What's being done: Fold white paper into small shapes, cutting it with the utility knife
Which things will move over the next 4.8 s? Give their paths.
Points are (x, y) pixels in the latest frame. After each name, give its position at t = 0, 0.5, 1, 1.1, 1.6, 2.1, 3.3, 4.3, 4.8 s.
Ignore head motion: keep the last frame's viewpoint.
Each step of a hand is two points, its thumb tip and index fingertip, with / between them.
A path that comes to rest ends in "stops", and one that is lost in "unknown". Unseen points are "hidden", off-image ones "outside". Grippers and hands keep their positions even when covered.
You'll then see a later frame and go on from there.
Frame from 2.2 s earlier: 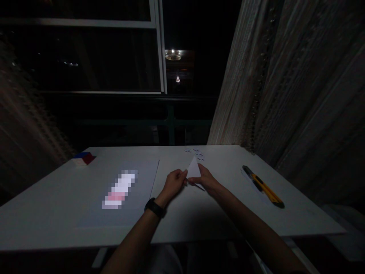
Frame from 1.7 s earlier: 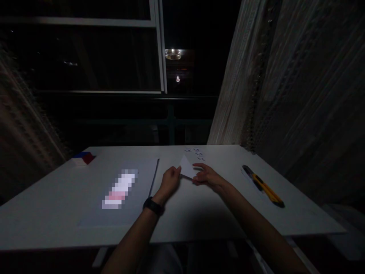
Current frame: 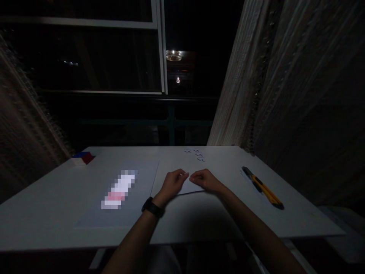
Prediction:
folded white paper: (189, 186) (188, 184) (188, 186) (190, 186) (187, 183) (183, 182) (195, 186) (196, 182) (197, 193)
left hand: (188, 175)/(187, 179) (185, 175)/(183, 176) (186, 176)/(185, 177) (188, 177)/(187, 176) (185, 172)/(180, 178) (183, 170)/(177, 175) (192, 180)/(185, 190) (190, 175)/(189, 176) (193, 183)/(189, 188)
right hand: (190, 180)/(190, 183) (191, 178)/(192, 185) (186, 182)/(192, 185) (188, 180)/(192, 184) (195, 181)/(196, 185) (198, 173)/(196, 171) (191, 175)/(193, 178) (196, 169)/(197, 172) (204, 180)/(203, 180)

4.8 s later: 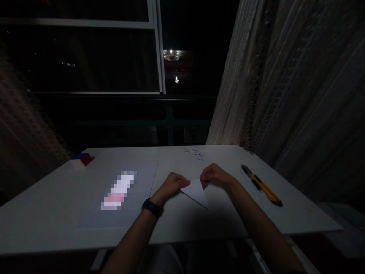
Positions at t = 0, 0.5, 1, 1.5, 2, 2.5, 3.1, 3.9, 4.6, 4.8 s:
folded white paper: (196, 192) (191, 176) (191, 178) (194, 179) (193, 174) (190, 172) (187, 169) (190, 168) (186, 187) (185, 188)
left hand: (191, 182)/(188, 187) (184, 171)/(185, 173) (185, 172)/(186, 174) (187, 172)/(189, 177) (188, 173)/(187, 180) (185, 171)/(185, 173) (183, 169)/(183, 171) (184, 169)/(186, 171) (186, 176)/(186, 166) (187, 178)/(186, 170)
right hand: (203, 179)/(202, 180) (199, 174)/(193, 163) (199, 172)/(193, 166) (196, 175)/(193, 170) (195, 171)/(196, 168) (195, 169)/(196, 164) (187, 184)/(189, 173) (188, 180)/(188, 168) (189, 181)/(186, 172) (187, 184)/(183, 176)

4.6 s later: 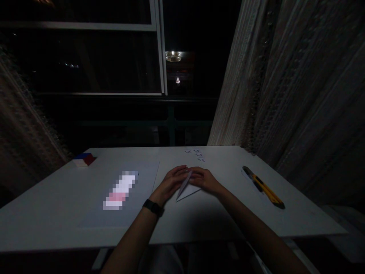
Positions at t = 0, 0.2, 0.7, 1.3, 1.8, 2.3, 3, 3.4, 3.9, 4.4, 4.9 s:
folded white paper: (187, 187) (186, 188) (188, 176) (182, 177) (185, 174) (189, 170) (188, 176) (188, 177) (189, 179) (189, 178) (183, 169)
left hand: (187, 176)/(187, 167) (189, 179)/(187, 170) (192, 182)/(191, 171) (181, 167)/(184, 169) (178, 165)/(185, 168) (185, 175)/(185, 168) (185, 177)/(185, 171) (186, 177)/(185, 172) (186, 179)/(186, 172) (181, 170)/(183, 167) (180, 167)/(177, 169)
right hand: (191, 182)/(187, 172) (188, 185)/(185, 177) (189, 180)/(192, 174) (187, 188)/(188, 181) (191, 173)/(191, 176) (202, 162)/(200, 167) (195, 175)/(196, 165) (195, 178)/(193, 169) (195, 181)/(190, 171) (195, 177)/(190, 172) (192, 182)/(184, 168)

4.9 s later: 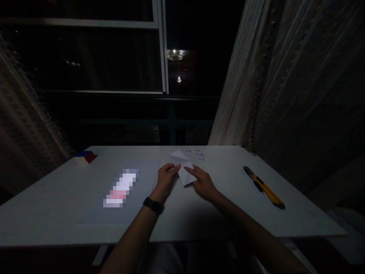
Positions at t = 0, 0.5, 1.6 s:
folded white paper: (184, 168) (188, 175) (191, 180)
left hand: (180, 166)/(177, 168) (186, 171)/(183, 170) (189, 175)/(192, 166)
right hand: (192, 181)/(185, 167) (195, 169)/(194, 161) (195, 167)/(196, 167)

